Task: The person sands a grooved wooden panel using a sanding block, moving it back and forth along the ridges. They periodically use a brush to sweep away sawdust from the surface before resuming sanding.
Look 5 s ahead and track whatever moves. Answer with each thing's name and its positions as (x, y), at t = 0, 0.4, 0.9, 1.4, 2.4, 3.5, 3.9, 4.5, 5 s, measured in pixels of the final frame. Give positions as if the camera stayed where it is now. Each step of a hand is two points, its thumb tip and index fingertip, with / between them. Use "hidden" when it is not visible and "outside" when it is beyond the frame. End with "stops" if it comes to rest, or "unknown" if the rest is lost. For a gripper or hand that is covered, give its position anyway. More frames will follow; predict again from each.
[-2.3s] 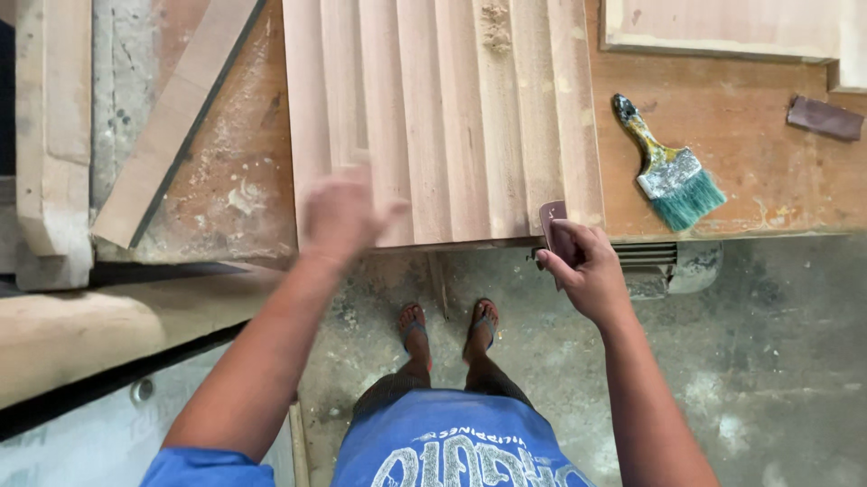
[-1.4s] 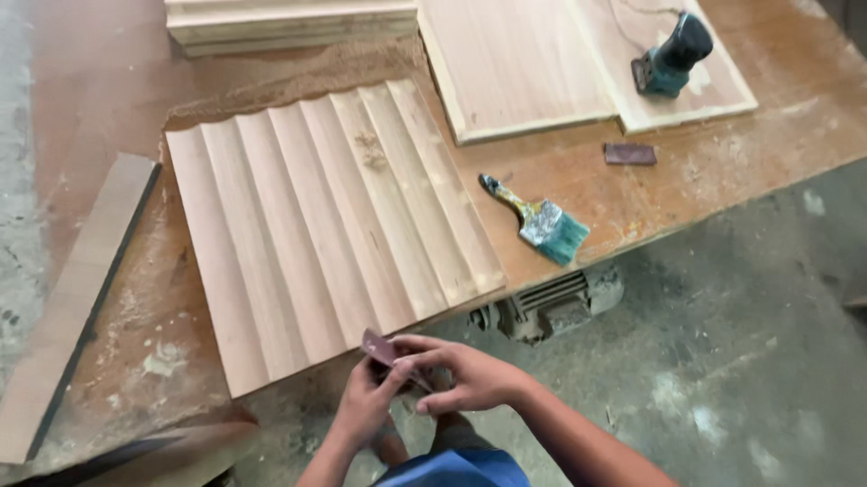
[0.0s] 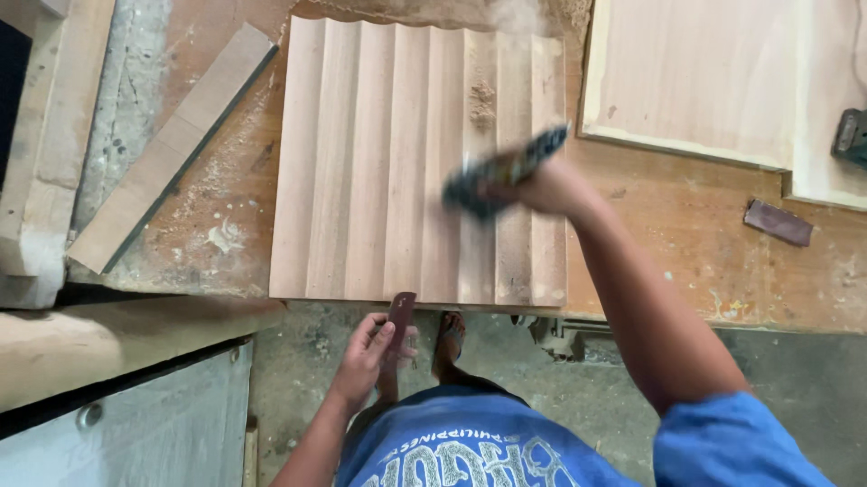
maroon sandpaper sanding block: (400, 322) (394, 321) (402, 325) (415, 376) (461, 264) (475, 273) (471, 284) (473, 212) (473, 204)
paintbrush with green bristles: (499, 173) (603, 122) (637, 209) stops
left hand: (392, 326)/(401, 325) (391, 338)/(388, 314) (405, 340)/(399, 325) (407, 374)/(410, 314) (359, 197)/(338, 165) (372, 202)/(346, 153) stops
right hand: (484, 190)/(482, 165) (584, 116)/(610, 102) (489, 319)/(496, 306) (413, 414)/(410, 403) (450, 270)/(453, 242) (405, 312)/(465, 259) (404, 334)/(464, 274) (402, 248)/(463, 196) (403, 239)/(465, 188)

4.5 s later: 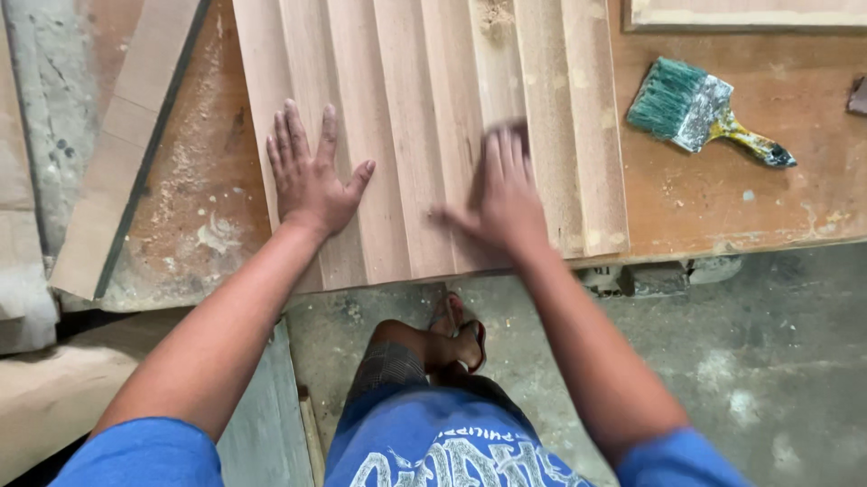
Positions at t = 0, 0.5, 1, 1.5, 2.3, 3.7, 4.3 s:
maroon sandpaper sanding block: (505, 157) (504, 146) (502, 129) (500, 117) (513, 226) (513, 224) (506, 182)
grooved wooden panel: (432, 97) (432, 93) (430, 92) (427, 91) (419, 81) (419, 72) (420, 74)
right hand: (425, 217)/(490, 137) (424, 206)/(490, 127) (420, 193)/(488, 108) (414, 164)/(486, 94) (434, 294)/(500, 208) (438, 299)/(505, 212) (431, 247)/(494, 160)

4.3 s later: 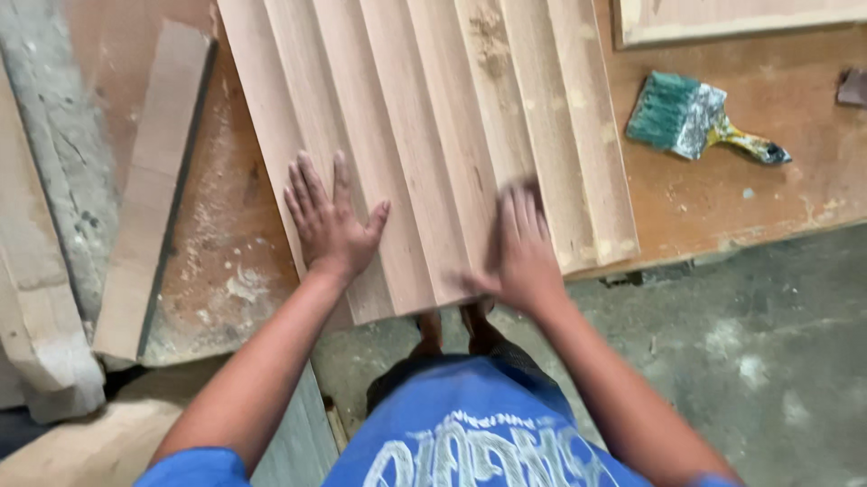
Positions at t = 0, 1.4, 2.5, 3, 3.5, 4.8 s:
maroon sandpaper sanding block: (519, 216) (517, 196) (514, 186) (509, 154) (513, 168) (488, 81)
grooved wooden panel: (427, 122) (425, 119) (421, 105) stops
left hand: (388, 205)/(339, 155) (386, 202)/(335, 152) (413, 140)/(338, 112) (416, 144)/(364, 104) (429, 151)/(367, 106) (429, 149)/(367, 105)
right hand: (453, 284)/(504, 195) (474, 274)/(503, 188) (462, 262)/(499, 168) (461, 240)/(495, 135) (480, 256)/(495, 153) (442, 175)/(468, 71)

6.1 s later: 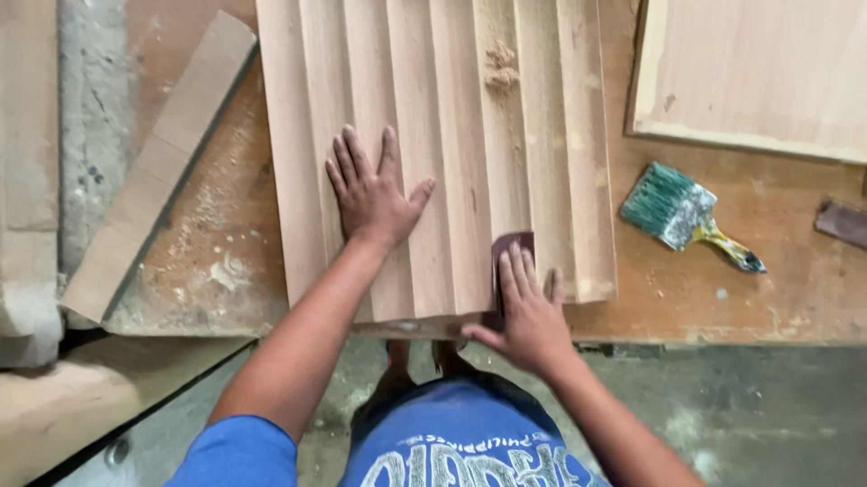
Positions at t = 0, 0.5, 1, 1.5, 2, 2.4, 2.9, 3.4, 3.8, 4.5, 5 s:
maroon sandpaper sanding block: (513, 269) (512, 269) (510, 254) (509, 242) (507, 248) (506, 287) (508, 271) (508, 269) (493, 80) (573, 224) (447, 289)
grooved wooden panel: (438, 142) (436, 143) (436, 140) (432, 142) (427, 140) (427, 140) (427, 137) (427, 138) (430, 138) (419, 152) (421, 199)
left hand: (434, 186)/(388, 132) (428, 183)/(385, 132) (430, 183)/(387, 132) (431, 185)/(386, 134) (429, 185)/(385, 134) (427, 185)/(384, 133) (427, 180)/(383, 128) (428, 183)/(385, 131) (428, 180)/(383, 127) (464, 320)/(483, 292) (474, 336)/(465, 279)
right hand: (459, 341)/(501, 258) (455, 338)/(499, 252) (454, 320)/(496, 235) (450, 309)/(496, 220) (447, 317)/(493, 226) (449, 356)/(496, 276) (449, 345)/(494, 261) (451, 346)/(495, 261) (486, 112)/(480, 84) (592, 237)/(595, 235) (488, 317)/(485, 302)

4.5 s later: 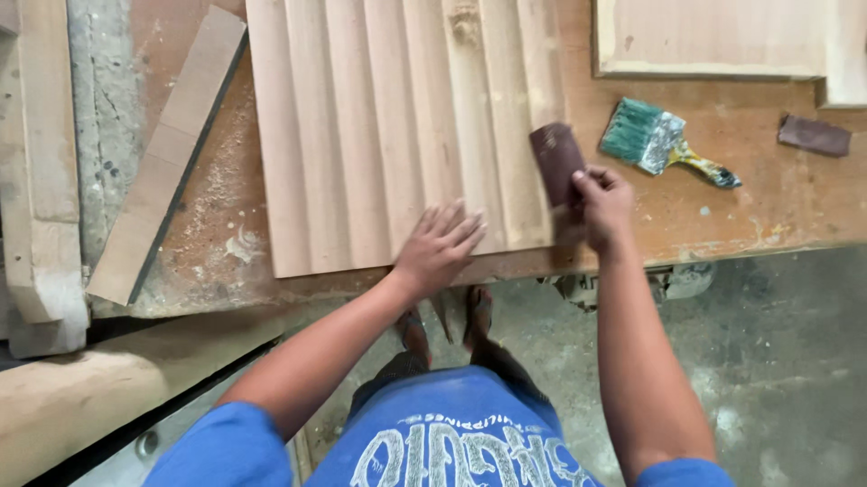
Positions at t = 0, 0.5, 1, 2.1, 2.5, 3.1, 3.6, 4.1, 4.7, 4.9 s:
maroon sandpaper sanding block: (558, 164) (452, 212) (480, 247) (479, 222) (477, 161) (476, 142) (473, 122) (475, 92) (474, 144) (471, 115)
grooved wooden panel: (410, 103) (419, 126) (412, 118) (420, 115) (420, 117) (416, 116) (414, 108) stops
left hand: (470, 263)/(484, 231) (482, 253)/(466, 203) (549, 310)/(487, 242) (552, 274)/(488, 204) (553, 216)/(488, 149) (552, 192)/(486, 130) (545, 162)/(485, 111) (545, 133)/(485, 79) (548, 201)/(488, 136) (542, 163)/(483, 101)
right hand: (577, 172)/(579, 170) (492, 244)/(487, 236) (532, 114)/(559, 91) (523, 128)/(562, 91) (524, 128)/(562, 91) (524, 129)/(562, 90) (525, 126)/(562, 90) (530, 129)/(563, 93) stops

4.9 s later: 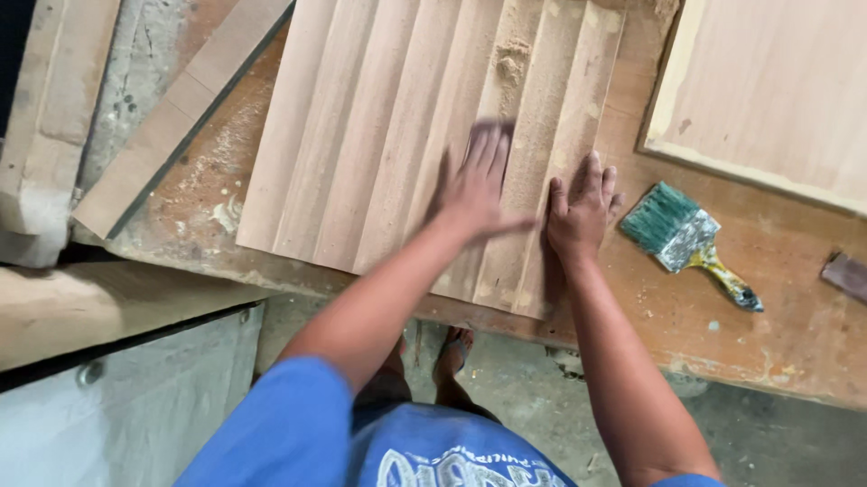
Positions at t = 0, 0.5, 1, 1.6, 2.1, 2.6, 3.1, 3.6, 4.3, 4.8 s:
maroon sandpaper sanding block: (486, 153) (495, 131) (494, 133) (480, 188) (472, 205) (480, 189) (478, 188) (493, 140) (479, 203) (469, 244)
left hand: (543, 225)/(505, 142) (556, 202)/(510, 124) (553, 207)/(509, 131) (534, 268)/(497, 183) (520, 290)/(487, 202) (538, 267)/(496, 180) (546, 265)/(495, 179) (555, 209)/(510, 128) (531, 286)/(496, 195) (521, 338)/(484, 242)

